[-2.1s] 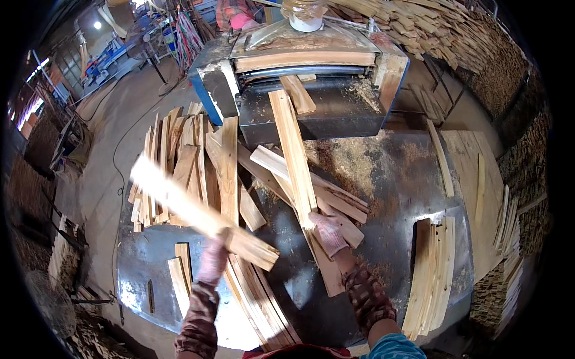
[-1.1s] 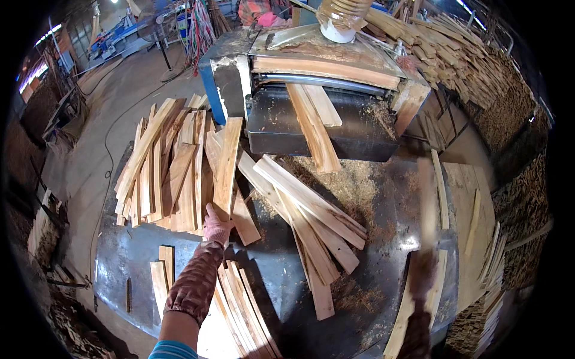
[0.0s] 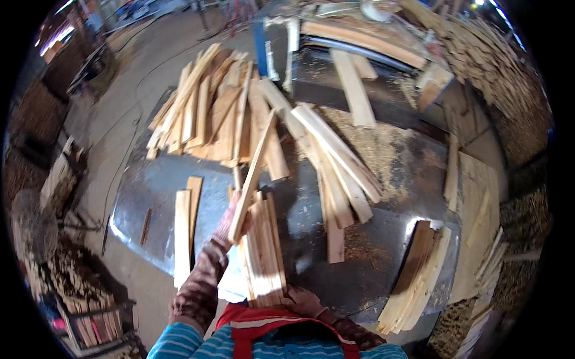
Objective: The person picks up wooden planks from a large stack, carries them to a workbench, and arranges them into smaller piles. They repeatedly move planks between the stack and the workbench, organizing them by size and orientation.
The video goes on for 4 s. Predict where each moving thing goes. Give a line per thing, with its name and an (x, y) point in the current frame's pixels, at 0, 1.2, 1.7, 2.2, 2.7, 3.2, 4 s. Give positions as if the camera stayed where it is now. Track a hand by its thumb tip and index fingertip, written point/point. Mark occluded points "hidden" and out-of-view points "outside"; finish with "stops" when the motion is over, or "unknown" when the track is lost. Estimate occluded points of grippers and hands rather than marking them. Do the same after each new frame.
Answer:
tan wooden plank: (253, 175) (255, 201) (197, 231) (189, 251) stops
wooden plank with dark streak: (337, 151) (337, 151) (339, 144) (297, 216) (279, 242) (279, 242) hidden
light grained wooden plank: (362, 65) (362, 65) (362, 65) (362, 65) (362, 65) (323, 124) (289, 247)
left hand: (234, 194)/(252, 205) (251, 227)/(253, 218) (197, 268)/(188, 261) (230, 242)/(215, 233) (254, 240)/(230, 234) (249, 239)/(239, 238) (242, 235)/(239, 235)
right hand: (285, 298)/(290, 286) (264, 261)/(274, 239) (361, 188)/(368, 181) (299, 269)/(306, 261) (352, 178)/(368, 170) (328, 184)/(329, 185) (314, 218)/(316, 212)

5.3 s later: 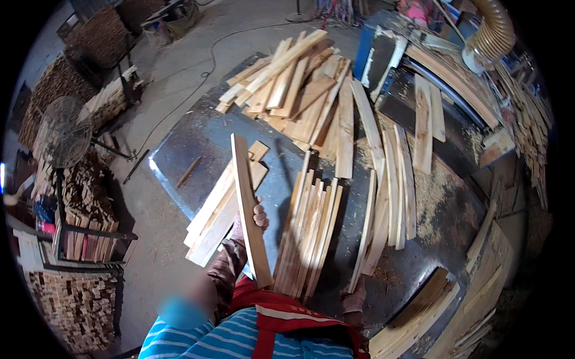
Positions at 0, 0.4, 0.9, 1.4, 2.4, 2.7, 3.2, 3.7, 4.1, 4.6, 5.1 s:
cracked wooden plank: (251, 211) (264, 207) (288, 217) (298, 223) (377, 258) (398, 275) (382, 242) (356, 168) (323, 86) (328, 93) (328, 93)
short smooth wooden plank: (364, 229) (379, 230) (383, 252) (384, 255) (384, 255) (384, 255) (384, 255) (393, 241) (390, 240) (379, 241) (343, 227)
left hand: (250, 202)/(261, 200) (260, 193)/(284, 193) (284, 195)/(307, 197) (288, 189)/(304, 199) (322, 228)/(324, 227) (311, 249)/(310, 249) (319, 280)/(317, 279) (307, 224)/(307, 223) (293, 129)/(292, 128) (325, 196)/(326, 178) (312, 226)/(310, 221)
right hand: (363, 278)/(352, 281) (374, 283)/(368, 279) (364, 293)/(364, 291) (338, 266)/(336, 262) (332, 266)/(327, 244) (366, 279)/(344, 254) (342, 260)/(333, 243) (358, 276)/(385, 270) (360, 278)/(384, 270) (357, 290)/(378, 278) (367, 245)/(382, 225)

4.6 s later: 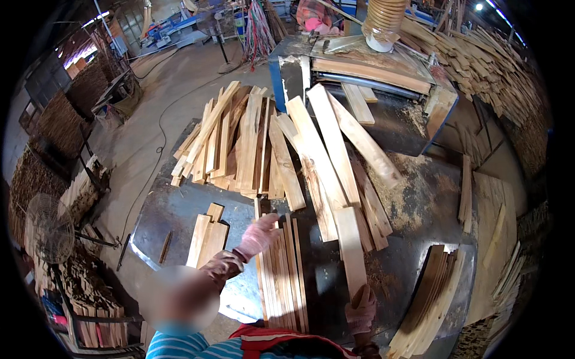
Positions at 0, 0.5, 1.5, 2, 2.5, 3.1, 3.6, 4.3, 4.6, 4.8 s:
short smooth wooden plank: (351, 253) (301, 256) (244, 251) (208, 268) (208, 268) (208, 268) (208, 268) hidden hidden hidden
whitish wooden plank: (358, 103) (358, 103) (358, 103) (344, 132) (322, 162) (292, 198) (218, 273) (223, 271) stops
pale wooden plank: hidden (364, 110) (364, 110) (364, 110) (364, 110) (342, 204) (315, 292) (311, 283) stops
reddish streaked wooden plank: hidden hidden (324, 208) (324, 208) (324, 208) (324, 208) (324, 208) (323, 197) stops
left hand: (281, 233)/(278, 217) (277, 263)/(276, 259) (240, 279)/(242, 274) (259, 273)/(253, 264) (310, 211)/(311, 209) (267, 260)/(270, 252) (208, 310)/(207, 306) (300, 214)/(285, 194) (292, 204)/(292, 202) (286, 201)/(287, 200)
right hand: (353, 303)/(368, 285) (337, 261)/(342, 240) (365, 261)/(363, 262) (365, 185)/(360, 181) (329, 205)/(337, 201) (344, 276)/(362, 254) (326, 349)/(335, 333) (319, 232)/(328, 213) (329, 225)/(336, 208) (334, 226)/(339, 212)

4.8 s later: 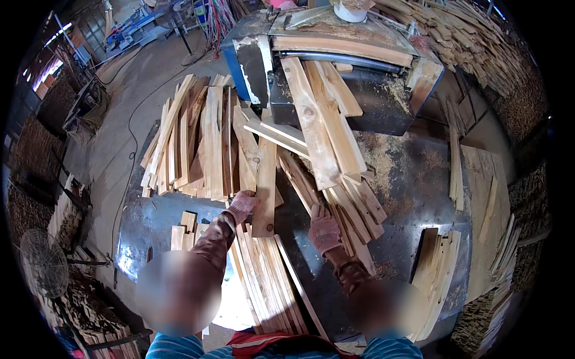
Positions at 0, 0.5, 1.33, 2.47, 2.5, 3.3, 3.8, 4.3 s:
knotty wooden plank: (265, 180) (223, 240) (164, 141) (195, 149) (195, 149) (195, 149) (195, 149) hidden
reddish streaked wooden plank: (302, 188) (313, 274) (310, 284) (291, 268) (292, 268) hidden hidden hidden
wide yellowish wooden plank: hidden (272, 201) (272, 201) (243, 248) (245, 250) (330, 245) (291, 205) (193, 126)
brownish wooden plank: hidden hidden hidden hidden hidden (320, 297) (308, 281) (291, 270)
left hand: (259, 201)/(260, 198) (206, 248)/(213, 244) (188, 141)/(194, 136) (252, 258)/(260, 253) (253, 261)/(261, 257) (275, 273)/(303, 275) (269, 270)/(275, 246) (174, 158)/(168, 148)
right hand: (315, 221)/(319, 205) (329, 322)/(333, 310) (317, 329)/(325, 318) (300, 311)/(308, 297) (300, 310)/(307, 298) (354, 237)/(353, 226) (316, 285)/(319, 285) (301, 299)/(305, 295)

